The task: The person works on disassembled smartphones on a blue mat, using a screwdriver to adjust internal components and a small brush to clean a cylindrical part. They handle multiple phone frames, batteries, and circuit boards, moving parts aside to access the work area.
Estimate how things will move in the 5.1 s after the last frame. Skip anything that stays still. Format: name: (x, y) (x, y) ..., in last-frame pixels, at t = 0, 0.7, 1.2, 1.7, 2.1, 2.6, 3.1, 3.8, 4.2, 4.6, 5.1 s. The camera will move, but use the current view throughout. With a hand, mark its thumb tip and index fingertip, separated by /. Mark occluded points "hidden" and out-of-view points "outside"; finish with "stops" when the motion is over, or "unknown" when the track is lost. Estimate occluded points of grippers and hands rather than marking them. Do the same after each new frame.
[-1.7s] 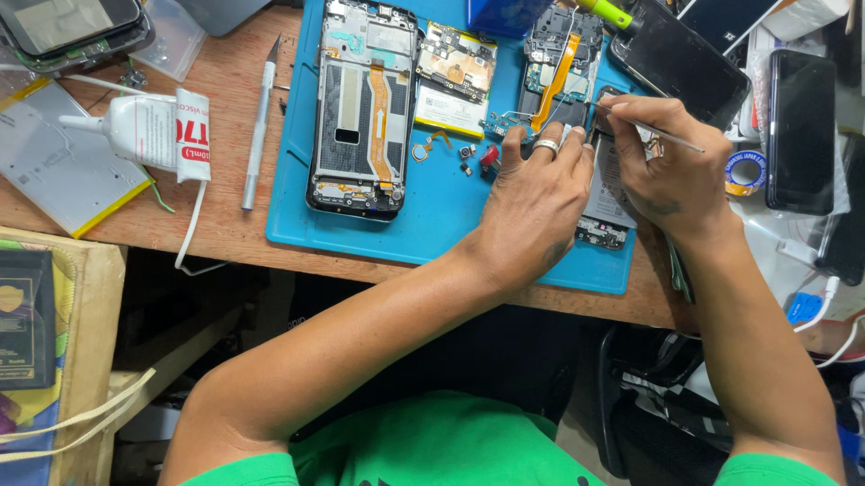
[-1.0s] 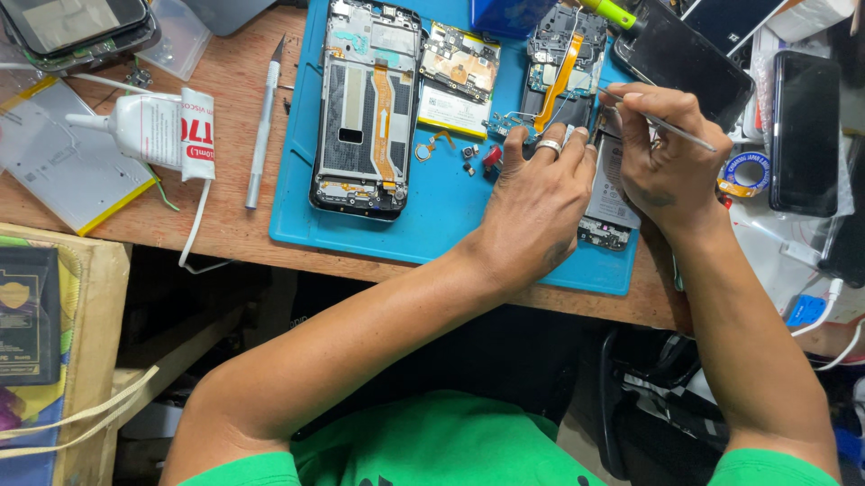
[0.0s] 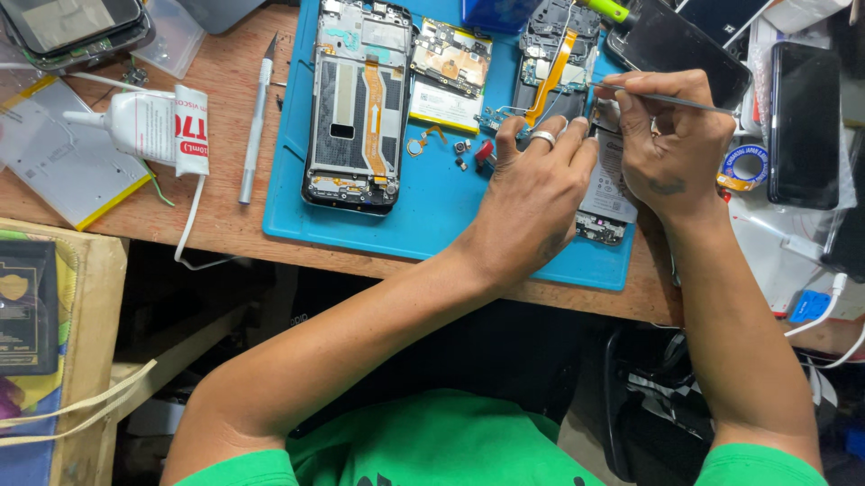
metal tweezers: (664, 99) (693, 89) (689, 88) (711, 82) (722, 65) (627, 47) (659, 31) (684, 27) (690, 26) (725, 22) (732, 48)
small thin strip-shaped phone part: hidden hidden hidden hidden hidden hidden (602, 53) (611, 44) (615, 41) (646, 20) (637, 85)
left hand: (560, 195)/(585, 144) (557, 104)/(557, 73) (556, 101)/(563, 72) (559, 96)/(562, 73) (558, 95)/(562, 74) (564, 95)/(564, 74) (563, 101)/(566, 75) (563, 101)/(563, 78) (562, 101)/(563, 78) (557, 101)/(561, 75) (548, 104)/(573, 75)
right hand: (619, 87)/(634, 83) (644, 82)/(661, 80) (642, 77)/(656, 71) (663, 61)/(680, 53) (675, 61)/(681, 59) (602, 67)/(613, 67) (624, 46)/(632, 51) (644, 35)/(642, 41) (648, 30)/(649, 43) (685, 3)/(681, 26) (673, 61)/(670, 67)

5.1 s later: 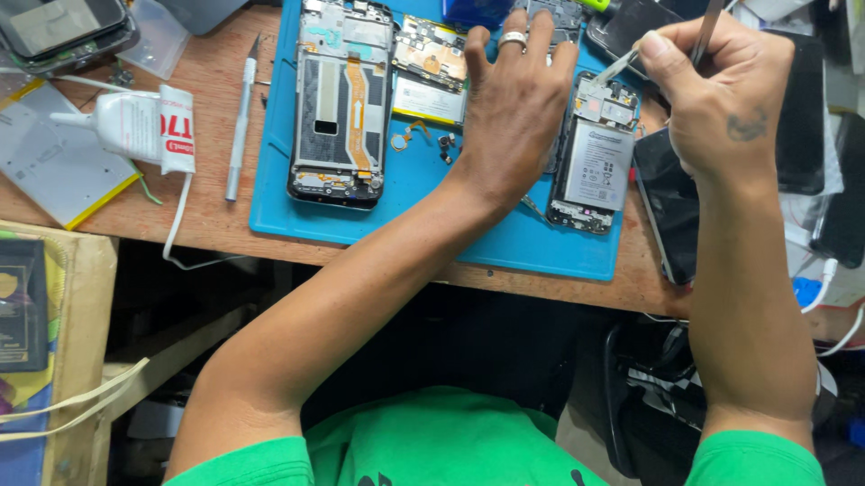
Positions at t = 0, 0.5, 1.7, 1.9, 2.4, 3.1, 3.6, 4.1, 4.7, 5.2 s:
metal tweezers: (708, 24) (716, 171) (623, 244) (617, 246) (614, 265) (599, 257) (606, 260) (609, 268) (603, 268) (600, 274)
small thin strip-shaped phone part: (618, 66) (626, 195) (556, 253) (550, 257) (541, 255) (537, 267) (540, 267) (546, 286) stops
left hand: (533, 91)/(555, 60) (623, 194)/(610, 188) (544, 258)/(538, 252) (541, 265)/(532, 256) (534, 269)/(522, 259) (531, 273)/(524, 269) (479, 261)/(493, 254) (511, 299)/(516, 279) (510, 308)/(514, 297) (521, 305)/(503, 303)
right hand: (652, 41)/(649, 47) (661, 180)/(651, 194) (577, 261)/(565, 252) (570, 268)/(560, 249) (549, 275)/(560, 261) (544, 280)/(551, 268) (546, 275)/(554, 266) (549, 288)/(555, 283) stops

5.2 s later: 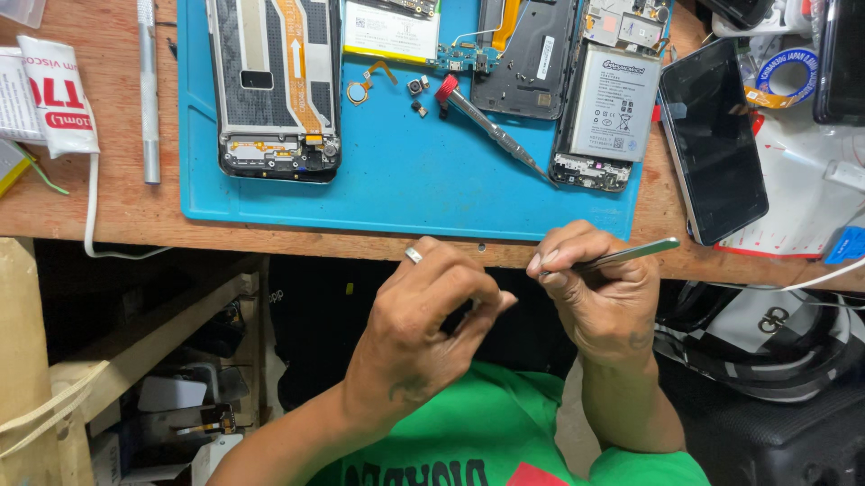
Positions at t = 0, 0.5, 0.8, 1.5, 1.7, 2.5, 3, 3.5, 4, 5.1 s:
metal tweezers: (614, 258) (609, 256) (607, 266) (647, 261) (638, 252) (633, 249) (635, 261) (624, 257) (612, 258) (632, 258)
small thin strip-shaped phone part: (539, 274) (536, 273) (533, 273) (518, 242) (516, 240) (515, 239) (509, 238) stops
left hand: (514, 303)/(491, 301) (530, 290)/(524, 262) (525, 281)/(519, 267) (503, 239)/(500, 232) (503, 238)/(501, 232) (508, 235)/(498, 233) (497, 233)/(494, 234) stops
right hand: (545, 278)/(551, 265) (545, 280)/(547, 266) (546, 278)/(544, 265) (587, 261)/(609, 248) (583, 256)/(610, 240) (575, 246)/(597, 237) (563, 251)/(589, 247) (559, 255)/(581, 246) (558, 259)/(580, 248) (574, 254)/(596, 248)

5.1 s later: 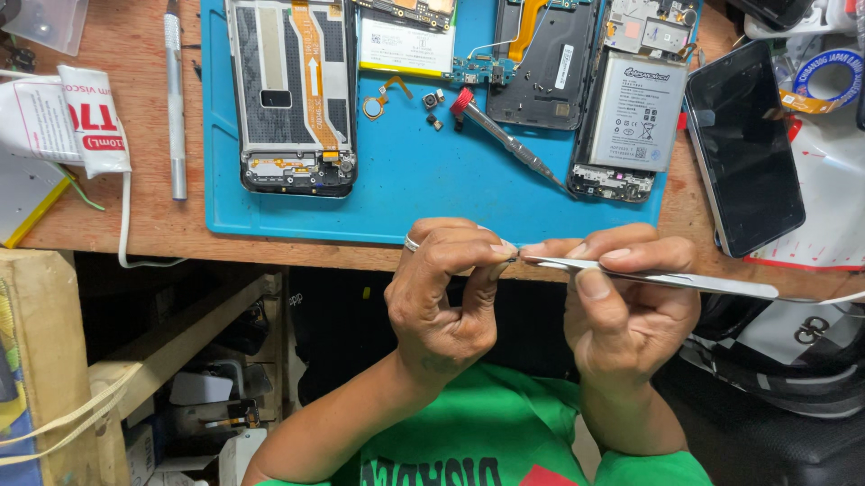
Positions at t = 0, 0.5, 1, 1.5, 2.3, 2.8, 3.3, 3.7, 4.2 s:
metal tweezers: (649, 275) (647, 275) (653, 280) (645, 280) (620, 272) (598, 266) (610, 270) (619, 275) (624, 299)
small thin strip-shaped phone part: (518, 255) (515, 256) (517, 253) (514, 255) (506, 259) stops
right hand: (589, 269)/(611, 264) (581, 269)/(606, 265) (586, 266)/(612, 262) (576, 268)/(601, 263) (567, 274)/(584, 267) (568, 276)/(576, 265) (572, 277)/(582, 267) (566, 274)/(584, 267) (563, 283)/(589, 277)

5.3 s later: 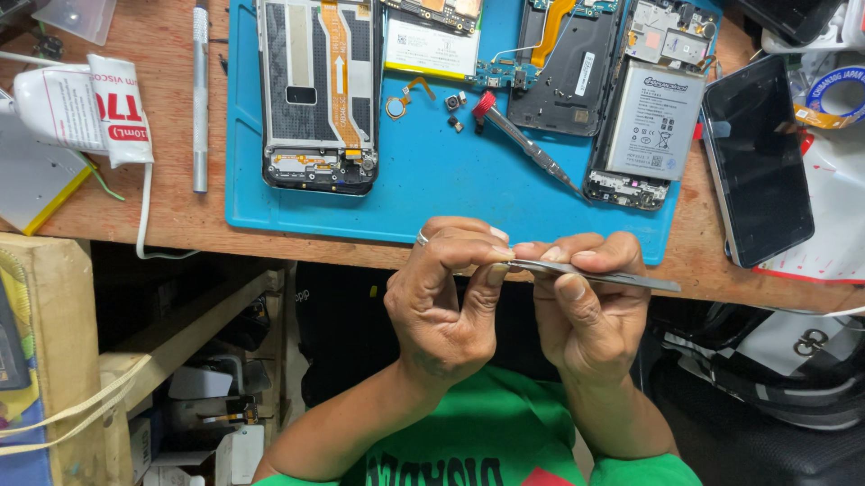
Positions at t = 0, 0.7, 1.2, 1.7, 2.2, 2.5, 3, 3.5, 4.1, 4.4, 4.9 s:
metal tweezers: (595, 274) (617, 284) (620, 285) (625, 296) (597, 280) (581, 280) (624, 283) (618, 283) (620, 281) (612, 280) (616, 294)
left hand: (512, 257)/(500, 254) (512, 254)/(503, 251) (512, 254)/(502, 251) (513, 256)/(503, 253) (507, 260)/(501, 254) (505, 263)/(498, 257) (490, 259)/(494, 254) (497, 260)/(497, 256) (500, 257)/(498, 253) (502, 257)/(498, 253) (513, 267)/(505, 263)
right hand: (570, 284)/(581, 272) (576, 282)/(593, 272) (577, 280)/(593, 271) (570, 285)/(592, 281) (565, 285)/(579, 275) (556, 286)/(572, 277) (576, 282)/(598, 272) (569, 280)/(592, 269) (570, 278)/(590, 270) (570, 280)/(588, 268) (544, 294)/(581, 268)

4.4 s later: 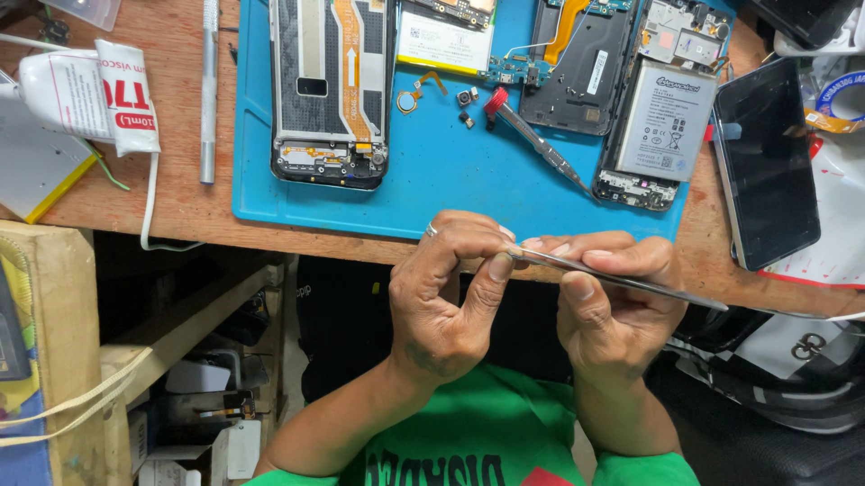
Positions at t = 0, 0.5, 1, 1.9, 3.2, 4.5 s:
metal tweezers: (619, 279) (624, 294) (638, 300) (628, 305) (623, 301) (741, 246)
small thin strip-shaped phone part: (510, 251) (523, 263) (549, 298) (541, 307) (538, 300) (544, 216)
left hand: (508, 255)/(504, 250) (519, 265)/(512, 261) (510, 321)/(496, 329) (534, 312)/(525, 302) (537, 313)/(532, 296) (538, 225)/(535, 215)
right hand: (576, 279)/(594, 267) (551, 293)/(589, 267) (562, 310)/(605, 280) (549, 320)/(596, 279) (546, 315)/(587, 285) (701, 249)/(743, 211)

